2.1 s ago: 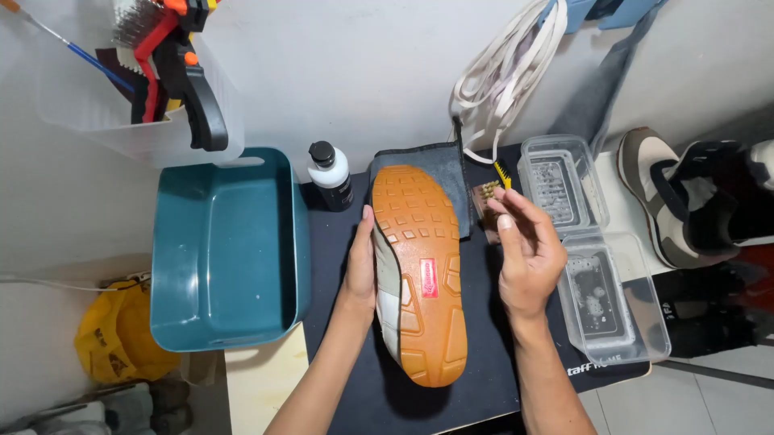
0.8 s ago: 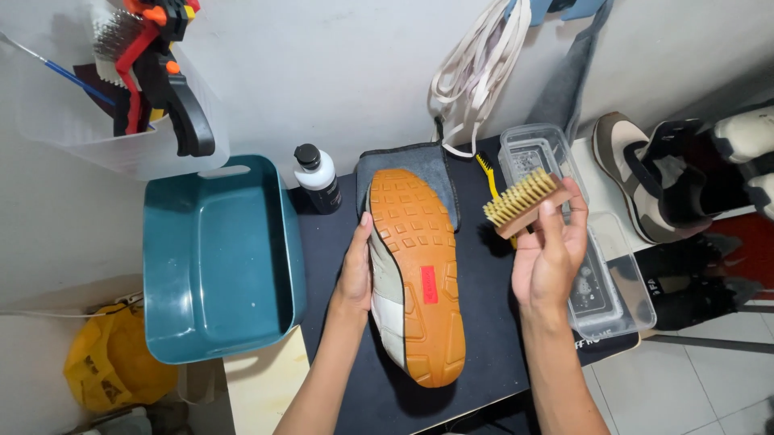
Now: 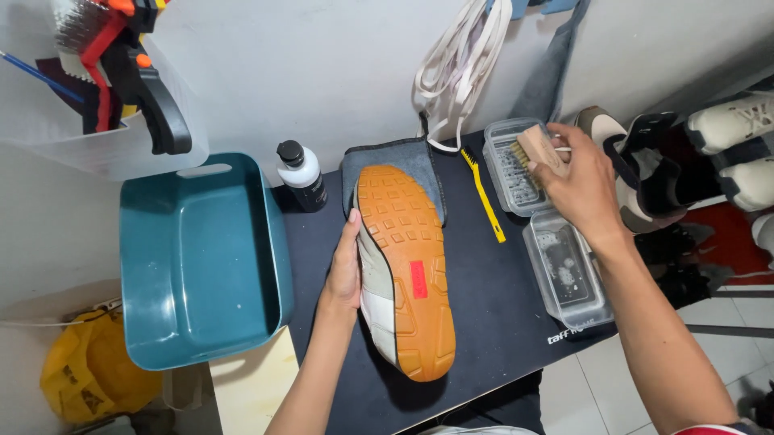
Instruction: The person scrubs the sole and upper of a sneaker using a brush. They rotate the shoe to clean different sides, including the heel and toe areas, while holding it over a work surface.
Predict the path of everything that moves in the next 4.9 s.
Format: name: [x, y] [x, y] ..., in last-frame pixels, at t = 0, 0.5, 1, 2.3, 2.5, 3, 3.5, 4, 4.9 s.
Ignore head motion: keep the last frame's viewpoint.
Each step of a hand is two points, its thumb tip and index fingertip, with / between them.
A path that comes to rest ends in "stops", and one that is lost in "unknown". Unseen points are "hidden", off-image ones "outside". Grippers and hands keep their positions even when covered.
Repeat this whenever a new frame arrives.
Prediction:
sneaker with orange rubber sole: [405, 273] [407, 273] [404, 290] [399, 306] [398, 308] [394, 307] [399, 308] [392, 306] [400, 310]
wooden scrub brush: [539, 152] [526, 161] [551, 155] [430, 227] [419, 234] [415, 229] [440, 198] [404, 245] [423, 185]
left hand: [362, 208]/[386, 195] [362, 207]/[388, 195] [366, 218]/[407, 214] [401, 235]/[423, 246] [397, 231]/[418, 244] [394, 221]/[415, 239] [395, 228]/[412, 242] [391, 222]/[409, 238] [390, 230]/[410, 239]
right hand: [535, 168]/[552, 127] [526, 178]/[531, 139] [544, 168]/[564, 122] [449, 244]/[433, 222] [434, 259]/[413, 236] [429, 248]/[414, 227] [454, 197]/[442, 168] [399, 264]/[381, 244] [424, 183]/[415, 158]

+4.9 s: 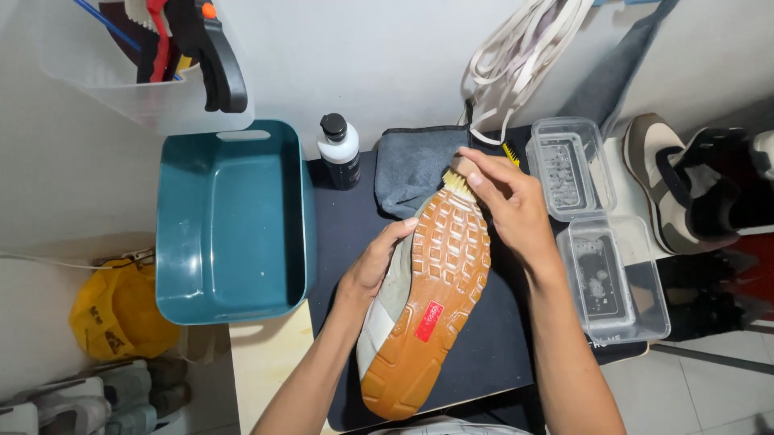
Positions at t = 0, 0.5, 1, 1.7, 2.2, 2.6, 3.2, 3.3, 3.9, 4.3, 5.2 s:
sneaker with orange rubber sole: [424, 302] [420, 290] [421, 290] [422, 289] [424, 287] [423, 285] [426, 280] [426, 279] [426, 278] [427, 280] [414, 285]
wooden scrub brush: [466, 178] [429, 296] [467, 241] [449, 279] [460, 266] [466, 292] [467, 291] [469, 269] [461, 273] [453, 292] [465, 256]
left hand: [424, 220]/[442, 231] [406, 209]/[432, 218] [408, 209]/[434, 220] [409, 209]/[435, 218] [409, 209]/[437, 220] [409, 207]/[433, 217] [401, 204]/[427, 209] [405, 203]/[433, 212] [413, 202]/[435, 218] [414, 200]/[433, 219] [421, 209]/[442, 220]
right hand: [466, 175]/[461, 148] [428, 312]/[396, 305] [456, 252]/[443, 235] [439, 294]/[427, 279] [454, 280]/[446, 262] [460, 315]/[447, 303] [461, 302]/[456, 294] [464, 284]/[459, 268] [446, 307]/[429, 297] [441, 315]/[428, 307] [468, 262]/[457, 216]

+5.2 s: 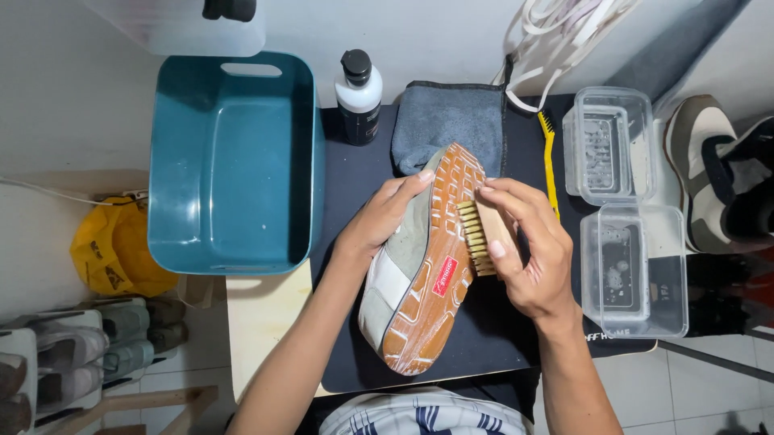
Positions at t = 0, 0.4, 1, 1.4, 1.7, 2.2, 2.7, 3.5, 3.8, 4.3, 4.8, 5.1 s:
wooden scrub brush: [489, 234] [467, 250] [454, 305] [487, 241] [428, 340] [431, 318] [451, 278] [416, 335] [428, 288] [398, 367] [407, 358] [426, 344]
left hand: [444, 177]/[464, 192] [426, 168]/[451, 180] [417, 169]/[445, 179] [442, 176]/[460, 187] [421, 174]/[436, 165] [423, 174]/[448, 175] [426, 175]/[452, 180] [436, 181]/[454, 175] [438, 180]/[461, 188] [435, 181]/[460, 184] [430, 177]/[456, 179] [428, 179]/[456, 182]
right hand: [492, 242]/[485, 189] [447, 290]/[472, 213] [423, 360]/[461, 283] [464, 259]/[509, 210] [417, 408]/[430, 320] [417, 387]/[438, 297] [425, 322]/[457, 256] [421, 382]/[404, 319] [424, 317]/[419, 263] [410, 429]/[389, 349] [398, 420]/[399, 365] [415, 416]/[424, 337]

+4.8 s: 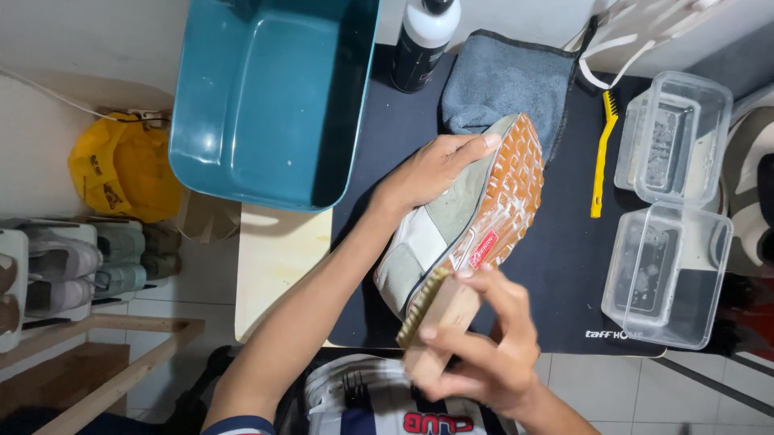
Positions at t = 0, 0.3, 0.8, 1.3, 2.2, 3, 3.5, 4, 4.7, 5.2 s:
sneaker with orange rubber sole: [463, 222] [461, 224] [463, 226] [461, 225] [454, 251] [456, 251] [445, 254] [459, 250] [462, 250] [466, 249]
wooden scrub brush: [438, 326] [460, 315] [451, 344] [442, 332] [525, 227] [554, 189] [536, 214] [563, 191] [576, 183] [544, 211]
left hand: [496, 139]/[513, 149] [494, 140]/[515, 152] [496, 138]/[514, 160] [491, 136]/[510, 157] [508, 167]/[519, 173] [505, 169]/[519, 187] [491, 164]/[498, 188] [500, 161]/[490, 198] [505, 163]/[491, 198] [508, 162]/[488, 188]
right hand: [420, 386]/[428, 332] [438, 386]/[457, 308] [435, 401]/[446, 344] [433, 395]/[428, 334] [474, 273]/[512, 222] [505, 224]/[550, 176] [494, 261]/[521, 206] [515, 236]/[551, 180] [526, 225]/[569, 174] [496, 259]/[536, 204]

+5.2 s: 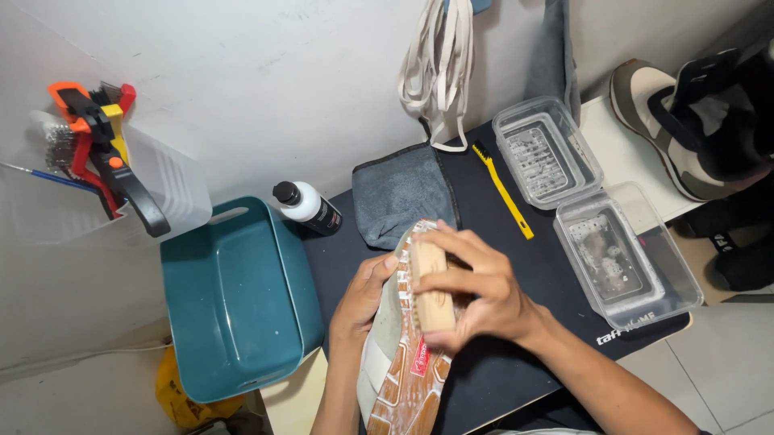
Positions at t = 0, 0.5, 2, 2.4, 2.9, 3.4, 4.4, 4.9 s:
wooden scrub brush: [431, 286] [450, 242] [450, 247] [472, 236] [461, 260] [448, 288] [419, 328] [450, 305]
left hand: [400, 257]/[404, 279] [406, 266]/[428, 277] [414, 255]/[414, 286] [406, 269]/[432, 280] [401, 267]/[431, 274] [408, 257]/[405, 288] [405, 265]/[414, 291] [414, 261]/[416, 291]
right hand: [418, 341]/[419, 287] [432, 273]/[441, 230] [425, 286]/[439, 237] [456, 261]/[467, 223] [435, 294]/[450, 250] [422, 336]/[432, 280] [407, 388]/[400, 328] [429, 358]/[433, 306]

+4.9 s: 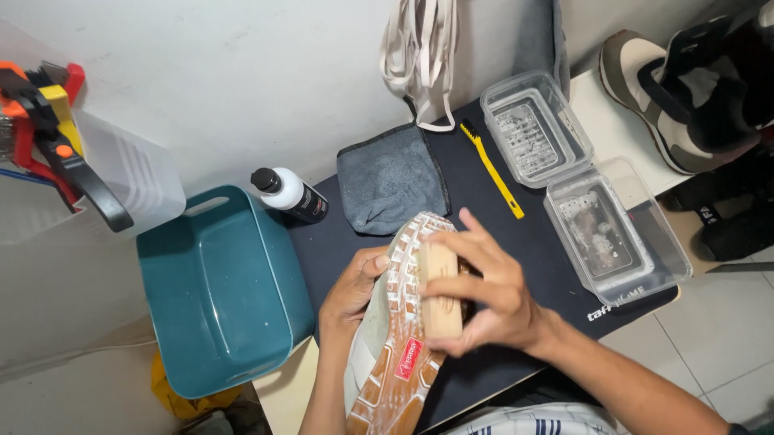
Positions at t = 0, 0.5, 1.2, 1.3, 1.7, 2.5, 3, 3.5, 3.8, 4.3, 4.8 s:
wooden scrub brush: [440, 291] [418, 251] [443, 276] [459, 222] [451, 246] [448, 327] [435, 346] [417, 366] [431, 313] [437, 298] [450, 320]
left hand: [402, 247]/[405, 278] [396, 244]/[400, 273] [376, 254]/[402, 270] [376, 257]/[404, 272] [375, 252]/[398, 271] [373, 254]/[387, 277] [375, 247]/[395, 262] [374, 246]/[396, 258] [376, 246]/[402, 252] [385, 248]/[395, 272] [382, 244]/[393, 269]
right hand: [421, 346]/[422, 293] [409, 304]/[404, 252] [422, 328]/[426, 272] [440, 252]/[447, 212] [428, 289]/[439, 239] [455, 394]/[432, 328] [433, 404]/[419, 349] [411, 426]/[397, 367] [400, 361]/[418, 303] [412, 356]/[420, 295] [428, 375]/[428, 323]

